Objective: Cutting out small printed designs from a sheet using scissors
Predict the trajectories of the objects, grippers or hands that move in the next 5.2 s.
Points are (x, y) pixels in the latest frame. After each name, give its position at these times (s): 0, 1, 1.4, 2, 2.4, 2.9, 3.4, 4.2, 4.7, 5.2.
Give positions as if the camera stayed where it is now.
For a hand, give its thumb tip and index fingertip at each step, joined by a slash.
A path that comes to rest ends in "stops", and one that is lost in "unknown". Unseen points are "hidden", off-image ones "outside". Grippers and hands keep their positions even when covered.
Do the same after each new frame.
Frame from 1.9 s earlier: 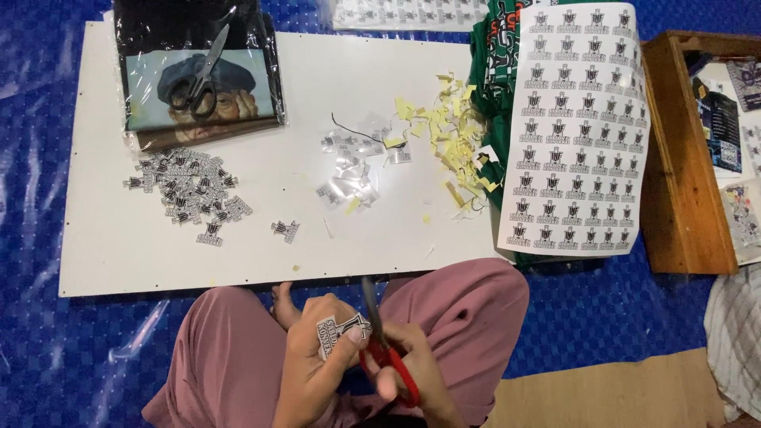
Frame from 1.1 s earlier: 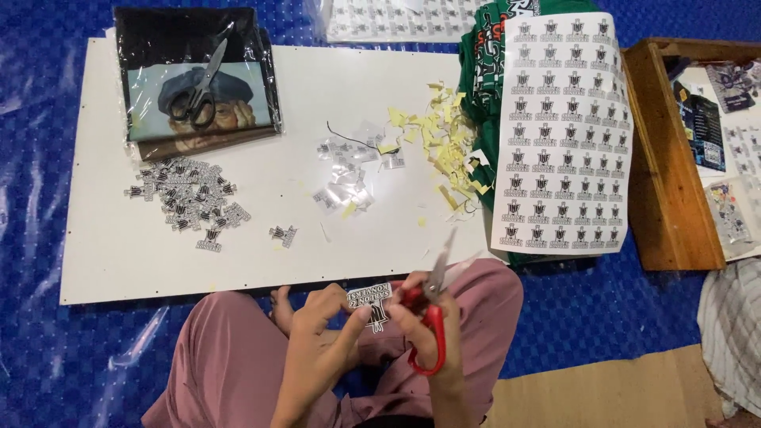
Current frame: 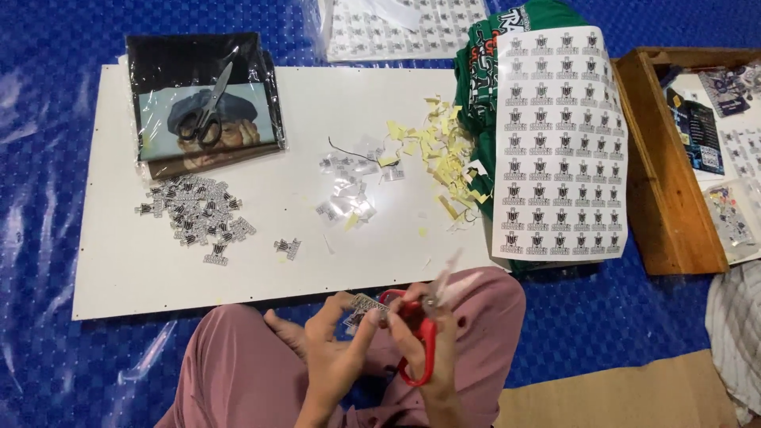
red-handled scissors: (426, 311) (402, 318) (373, 343) (385, 347) (382, 352) (385, 354) (386, 356) (377, 362) (415, 325) (413, 319)
small printed logo cutout: (367, 311) (343, 308) (342, 321) (354, 336) (352, 338) (355, 342) (354, 346) (343, 343) (354, 337) (348, 307)
left hand: (376, 317)/(374, 316) (353, 313)/(348, 310) (350, 320)/(348, 334) (367, 330)/(363, 329) (367, 334)/(364, 333) (372, 337)/(369, 339) (372, 341)/(370, 340) (359, 346)/(355, 346) (367, 348)/(353, 351) (357, 322)/(359, 319)
right hand: (392, 319)/(402, 300) (398, 345)/(371, 311) (370, 378)/(343, 323) (370, 363)/(355, 338) (373, 369)/(356, 344) (376, 365)/(359, 348) (390, 400)/(357, 354) (379, 394)/(354, 373) (382, 347)/(386, 317) (396, 334)/(382, 302)

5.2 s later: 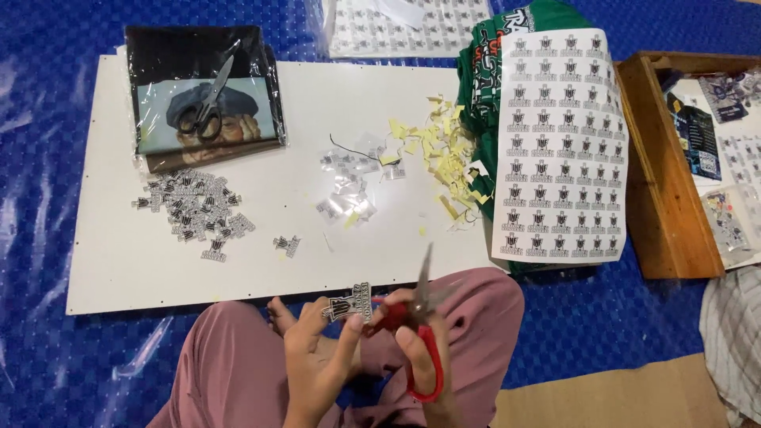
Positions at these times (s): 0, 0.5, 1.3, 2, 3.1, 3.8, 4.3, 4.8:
red-handled scissors: (415, 319) (374, 358) (381, 365) (382, 366) (379, 367) (381, 368) (378, 372) (380, 375)
small printed logo cutout: (350, 306) (340, 316) (347, 329) (348, 330) (345, 334) (346, 336) (344, 345) (349, 350)
left hand: (358, 321)/(360, 318) (352, 335)/(353, 336) (361, 349)/(360, 335) (361, 351)/(360, 334) (361, 355)/(360, 335) (360, 356)/(360, 336) (364, 356)/(366, 344) (369, 361)/(370, 356)
right hand: (398, 334)/(384, 301) (384, 397)/(350, 363) (403, 415)/(354, 372) (403, 414)/(349, 371) (416, 407)/(352, 377) (418, 407)/(352, 378) (393, 405)/(346, 370) (388, 401)/(349, 376)

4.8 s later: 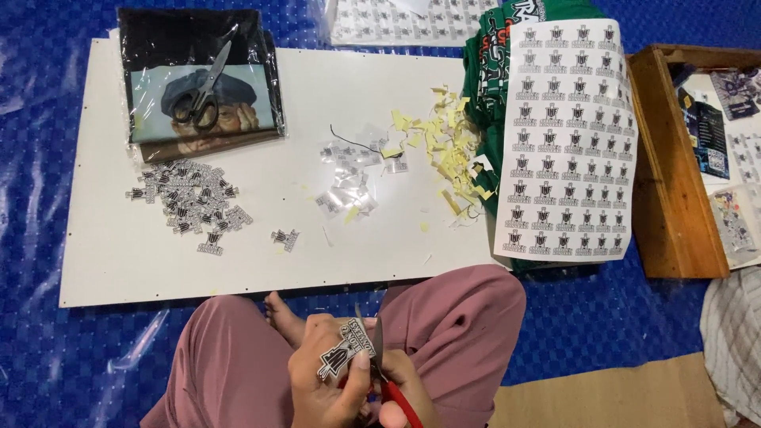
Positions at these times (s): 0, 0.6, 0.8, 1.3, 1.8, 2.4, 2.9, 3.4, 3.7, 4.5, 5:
small printed logo cutout: (347, 348) (339, 334) (340, 335) (344, 339) (346, 342) stops
left hand: (367, 360)/(369, 355) (355, 355)/(355, 340) (356, 358)/(355, 341) (361, 357)/(357, 345) (362, 359)/(358, 351) (359, 366)/(353, 348) (356, 371)/(352, 354) (355, 368)/(352, 352) (358, 368)/(357, 357) stops
right hand: (387, 402)/(347, 373) (384, 405)/(345, 364) (380, 406)/(346, 352) (388, 412)/(353, 355) (391, 406)/(346, 364) (396, 409)/(349, 382) (397, 408)/(347, 387) (382, 378)/(348, 380) (372, 354)/(352, 372) (380, 386)/(349, 368) (377, 378)/(344, 369)

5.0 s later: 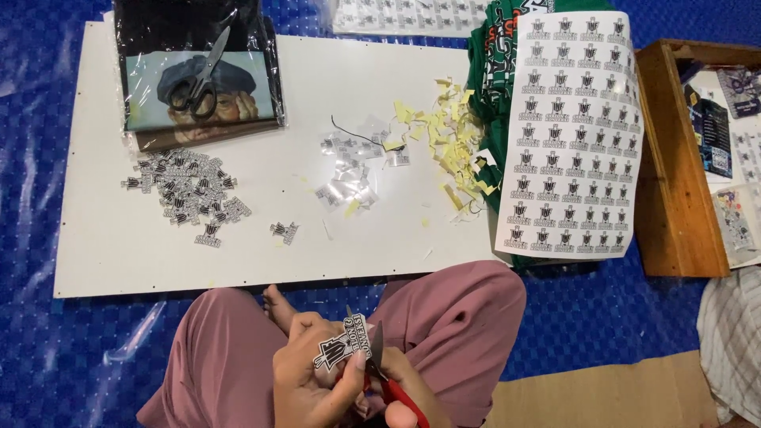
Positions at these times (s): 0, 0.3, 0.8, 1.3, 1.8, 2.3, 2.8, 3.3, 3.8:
red-handled scissors: (378, 372) (381, 374) (381, 373) (379, 369) (399, 344) (410, 323) (406, 328) (376, 371) (384, 365)
small printed logo cutout: (345, 344) (349, 349) (349, 350) (347, 336) (340, 327) (346, 324) (345, 317) (339, 324) (355, 335)
left hand: (361, 365)/(356, 358) (364, 365)/(370, 352) (365, 365)/(369, 357) (360, 359)/(361, 350) (354, 351)/(360, 346) (355, 350)/(356, 336) (349, 342)/(348, 328) (349, 347)/(354, 346) (366, 358)/(367, 342)
right hand: (377, 375)/(344, 365) (377, 359)/(345, 356) (371, 365)/(350, 363) (383, 393)/(352, 376) (379, 370)/(366, 347) (374, 344)/(379, 314) (369, 341)/(379, 314) (386, 414)/(361, 349) (393, 410)/(367, 338)

